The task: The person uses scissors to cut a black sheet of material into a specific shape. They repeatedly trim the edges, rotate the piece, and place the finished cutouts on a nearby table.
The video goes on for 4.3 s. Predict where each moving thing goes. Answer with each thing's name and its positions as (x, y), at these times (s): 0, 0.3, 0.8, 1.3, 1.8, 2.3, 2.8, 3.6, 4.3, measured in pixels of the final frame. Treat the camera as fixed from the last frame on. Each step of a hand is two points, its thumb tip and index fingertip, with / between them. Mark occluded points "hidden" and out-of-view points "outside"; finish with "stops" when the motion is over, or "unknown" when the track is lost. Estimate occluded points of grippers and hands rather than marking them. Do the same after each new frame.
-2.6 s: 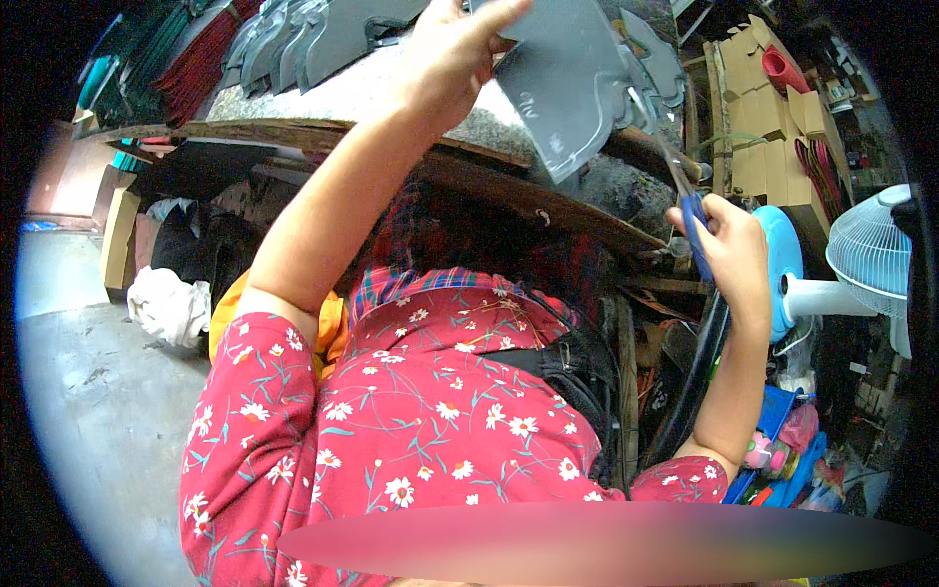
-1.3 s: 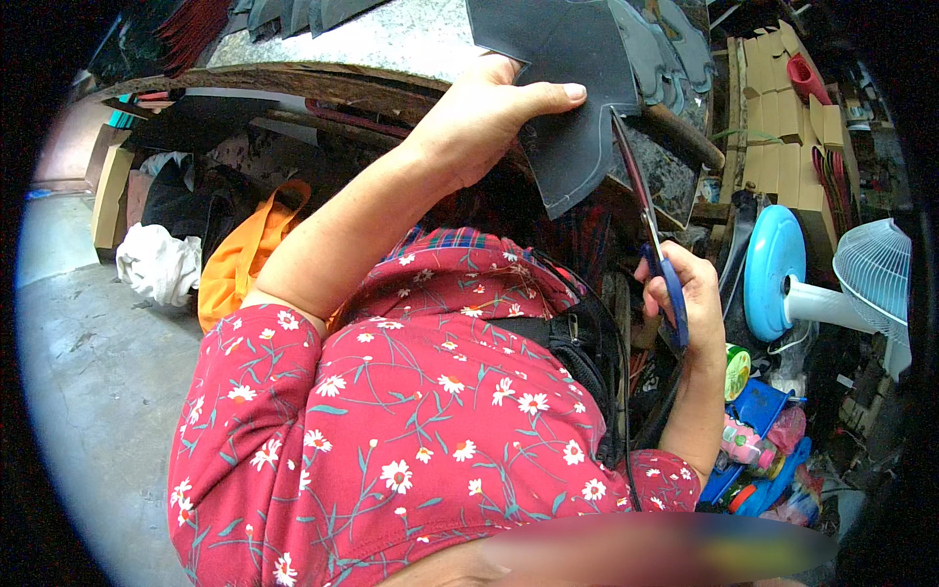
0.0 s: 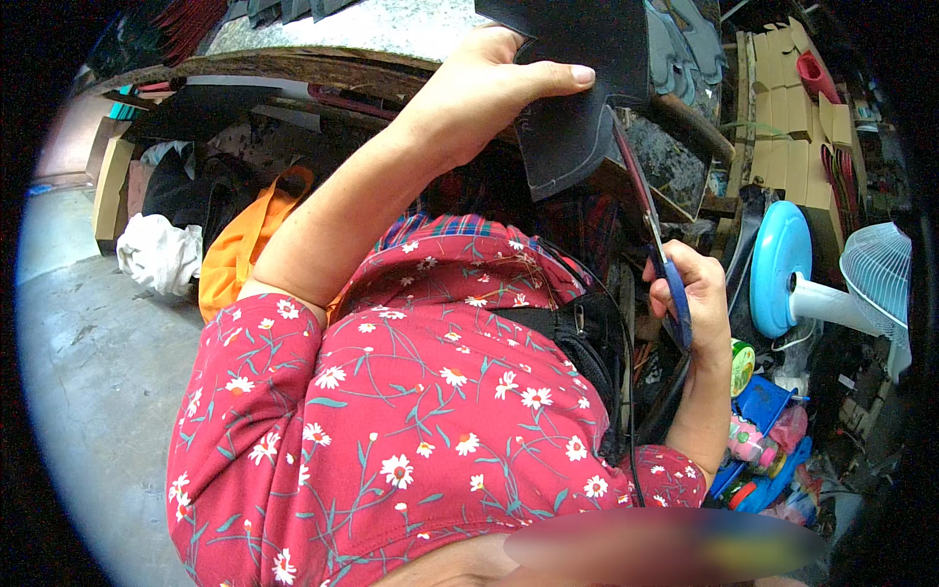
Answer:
blue-handled scissors: (653, 232) (652, 232) (662, 220) (676, 208) (681, 214) (702, 248) (696, 222) (674, 249) (673, 251)
black shaped leather piece: (575, 62) (575, 61) (553, 50) (611, 93) (614, 95) (627, 117) (623, 117) (581, 88) (579, 98)
left hand: (590, 80)/(591, 66) (588, 79)/(586, 72) (570, 59)/(562, 53) (625, 117)/(622, 108) (628, 120)/(624, 116) (643, 140)/(647, 148) (636, 115)/(636, 92) (589, 72)/(582, 76) (587, 84)/(584, 70)
right hand: (643, 289)/(651, 279) (640, 290)/(651, 279) (649, 275)/(659, 278) (679, 254)/(641, 222) (693, 266)/(648, 243) (724, 261)/(647, 240) (714, 286)/(656, 266) (689, 315)/(655, 300) (689, 313)/(653, 304)

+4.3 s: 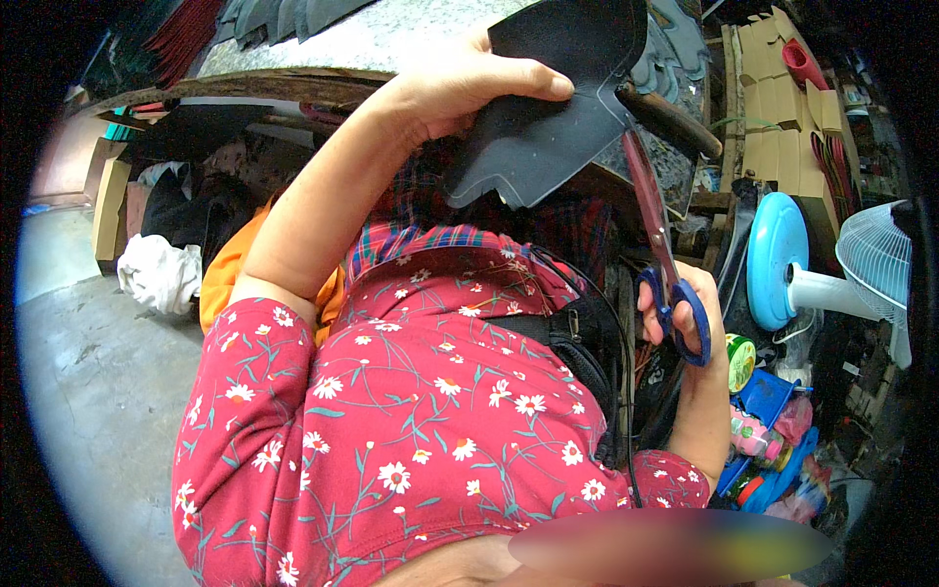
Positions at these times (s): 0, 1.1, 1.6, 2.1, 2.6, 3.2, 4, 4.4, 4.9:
blue-handled scissors: (662, 249) (641, 237) (635, 233) (640, 247) (676, 298) (681, 205) (755, 169) (643, 213) (632, 219)
black shaped leather piece: (558, 103) (558, 100) (548, 100) (535, 125) (613, 224) (595, 175) (599, 138) (544, 45) (549, 43)
left hand: (563, 89)/(562, 74) (582, 116)/(580, 77) (571, 117)/(571, 80) (542, 80)/(547, 91) (582, 252)/(613, 112) (561, 201)/(558, 179) (603, 201)/(616, 181) (565, 85)/(566, 79) (566, 82)/(570, 83)
right hand: (679, 312)/(646, 304) (657, 289)/(627, 299) (658, 286)/(627, 296) (661, 300)/(628, 297) (657, 265)/(631, 242) (705, 235)/(653, 248) (686, 182)/(707, 162) (647, 271)/(630, 257) (644, 282)/(618, 272)

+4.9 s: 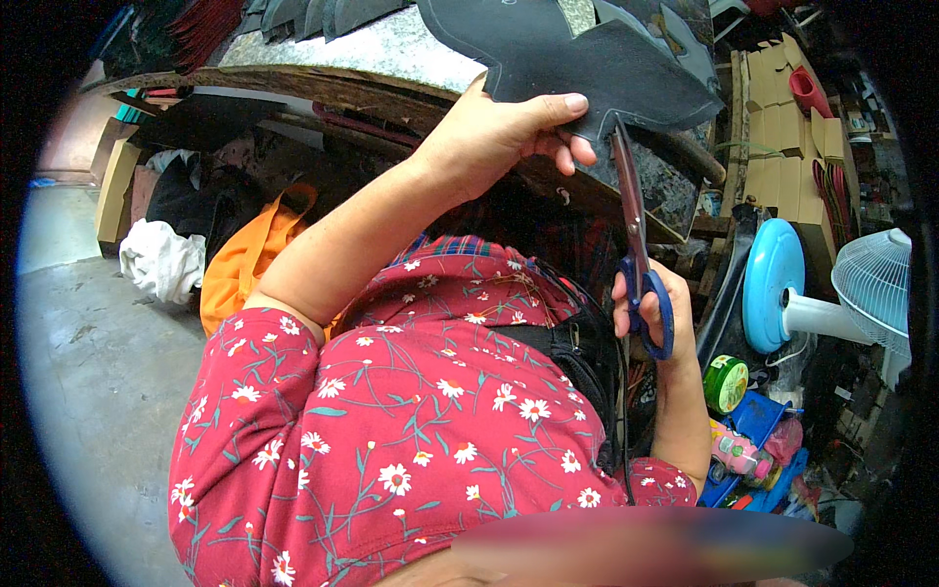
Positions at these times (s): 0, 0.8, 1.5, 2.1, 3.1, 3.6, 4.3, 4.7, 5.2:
blue-handled scissors: (635, 239) (635, 245) (628, 251) (627, 254) (651, 274) (717, 162) (720, 156) (698, 148) (706, 141)
black shaped leather piece: (569, 66) (577, 73) (585, 78) (592, 82) (559, 81) (432, 109) (402, 1) outside outside
left hand: (582, 105)/(585, 106) (585, 108)/(586, 108) (586, 112)/(582, 113) (589, 111)/(585, 109) (557, 115)/(567, 107) (487, 51)/(536, 31) outside (607, 58)/(660, 61) outside
right hand: (645, 299)/(619, 290) (630, 297)/(617, 290) (616, 302)/(614, 297) (607, 303)/(612, 300) (645, 307)/(662, 317) (706, 180)/(692, 179) (701, 176)/(690, 179) (693, 167)/(695, 190) (703, 155)/(729, 176)

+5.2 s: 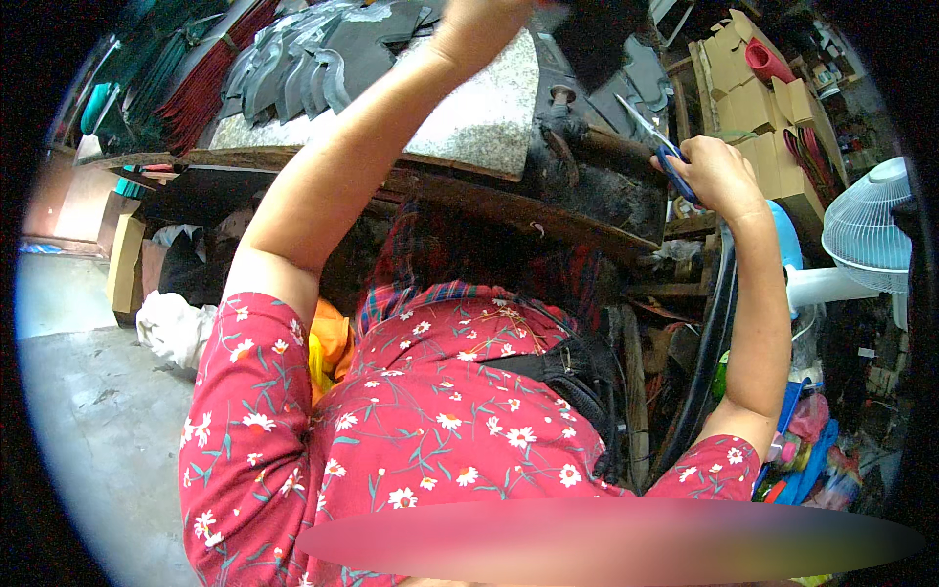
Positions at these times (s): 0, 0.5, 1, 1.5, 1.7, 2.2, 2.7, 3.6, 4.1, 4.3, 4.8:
blue-handled scissors: (660, 144) (685, 117) (620, 141) (622, 229) (607, 238) (608, 244) (607, 245) (602, 259) (617, 235) (603, 227) (605, 225)
black shaped leather piece: (599, 32) (541, 108) (535, 125) (499, 101) (495, 105) (501, 112) (501, 113) (498, 113) (496, 119) (504, 140) (508, 146)
left hand: outside (455, 53)/(476, 53) (543, 158)/(551, 148) (510, 129)/(509, 113) (512, 134)/(506, 116) (505, 135)/(505, 116) (508, 140)/(503, 115) (507, 137)/(509, 121) (502, 138)/(500, 122) (519, 161)/(518, 148) (527, 175)/(531, 166)
right hand: (658, 158)/(690, 171) (674, 151)/(655, 158) (589, 218)/(598, 189) (616, 280)/(617, 271) (609, 300)/(611, 289) (630, 301)/(606, 300) (607, 304)/(606, 296) (604, 313)/(604, 308) (633, 294)/(600, 280) (608, 279)/(589, 262) (600, 269)/(591, 258)

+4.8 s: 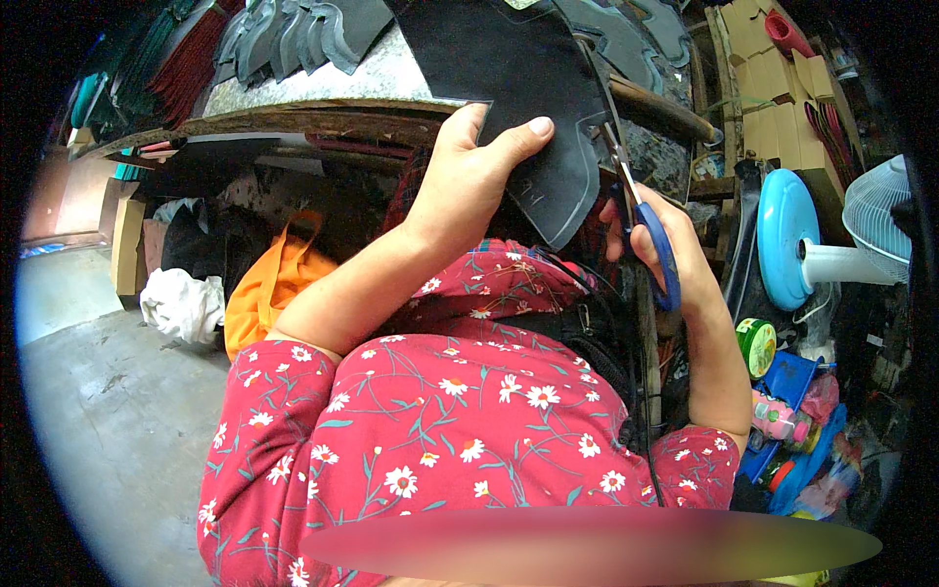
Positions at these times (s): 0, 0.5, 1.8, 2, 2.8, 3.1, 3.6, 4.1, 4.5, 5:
blue-handled scissors: (627, 179) (634, 178) (686, 97) (695, 83) (617, 193) (624, 201) (622, 203) (617, 204) (606, 206) (619, 218)
black shaped leather piece: (521, 91) (535, 95) (554, 185) (539, 155) (449, 77) (435, 77) (434, 78) (461, 90) (498, 127) (488, 87)
left hand: (543, 122)/(546, 114) (527, 110)/(547, 114) (535, 179)/(554, 152) (502, 121)/(546, 120) (504, 85)/(544, 82) (498, 85)/(544, 83) (500, 87)/(545, 86) (521, 103)/(570, 106) (552, 135)/(586, 132) (516, 113)/(538, 138)
right hand: (622, 226)/(610, 214) (659, 230)/(619, 235) (633, 167)/(640, 140) (620, 151)/(632, 115) (613, 254)/(610, 244) (619, 264)/(612, 252) (619, 263)/(612, 256) (629, 264)/(604, 255) (616, 255)/(589, 258) (622, 272)/(617, 269)

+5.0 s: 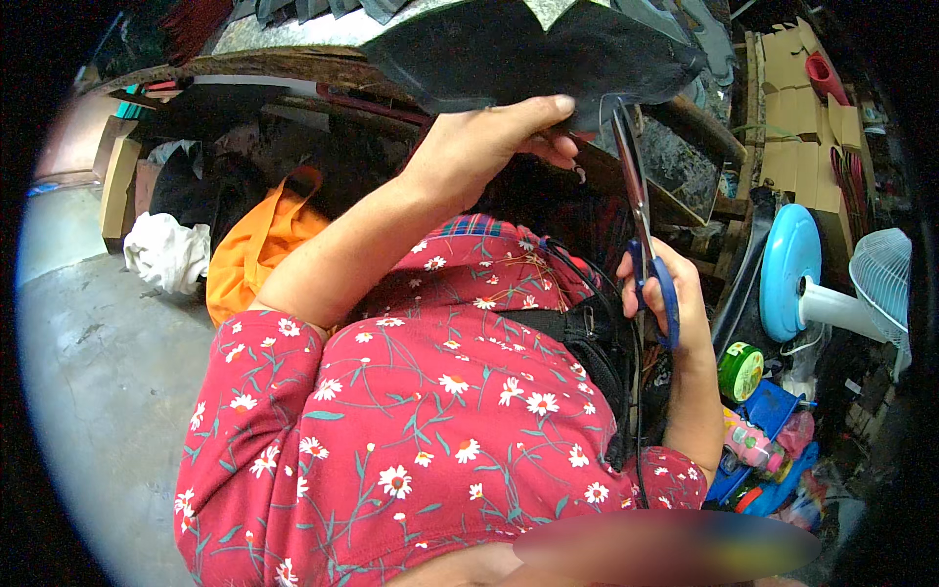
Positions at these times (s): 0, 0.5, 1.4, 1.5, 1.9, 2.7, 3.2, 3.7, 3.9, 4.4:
blue-handled scissors: (640, 223) (634, 220) (643, 230) (645, 233) (643, 235) (754, 164) (751, 158) (749, 155) stops
black shaped leather piece: (536, 62) (528, 51) (559, 57) (560, 58) (560, 58) (526, 160) outside outside stops
black shaped leather piece: hidden hidden hidden hidden hidden hidden hidden (718, 62) (718, 62) (762, 57)
left hand: (557, 95)/(571, 125) (558, 74)/(585, 97) (575, 86)/(597, 109) (576, 86)/(596, 109) (575, 88)/(586, 105) (524, 128)/(541, 95) outside outside (659, 56)/(684, 29) (677, 51)/(680, 7)
right hand: (635, 280)/(626, 274) (649, 286)/(612, 272) (625, 285)/(632, 279) (625, 285)/(632, 279) (628, 287)/(635, 281) (738, 197)/(712, 190) (751, 186)/(716, 179) (749, 180)/(712, 177) stops

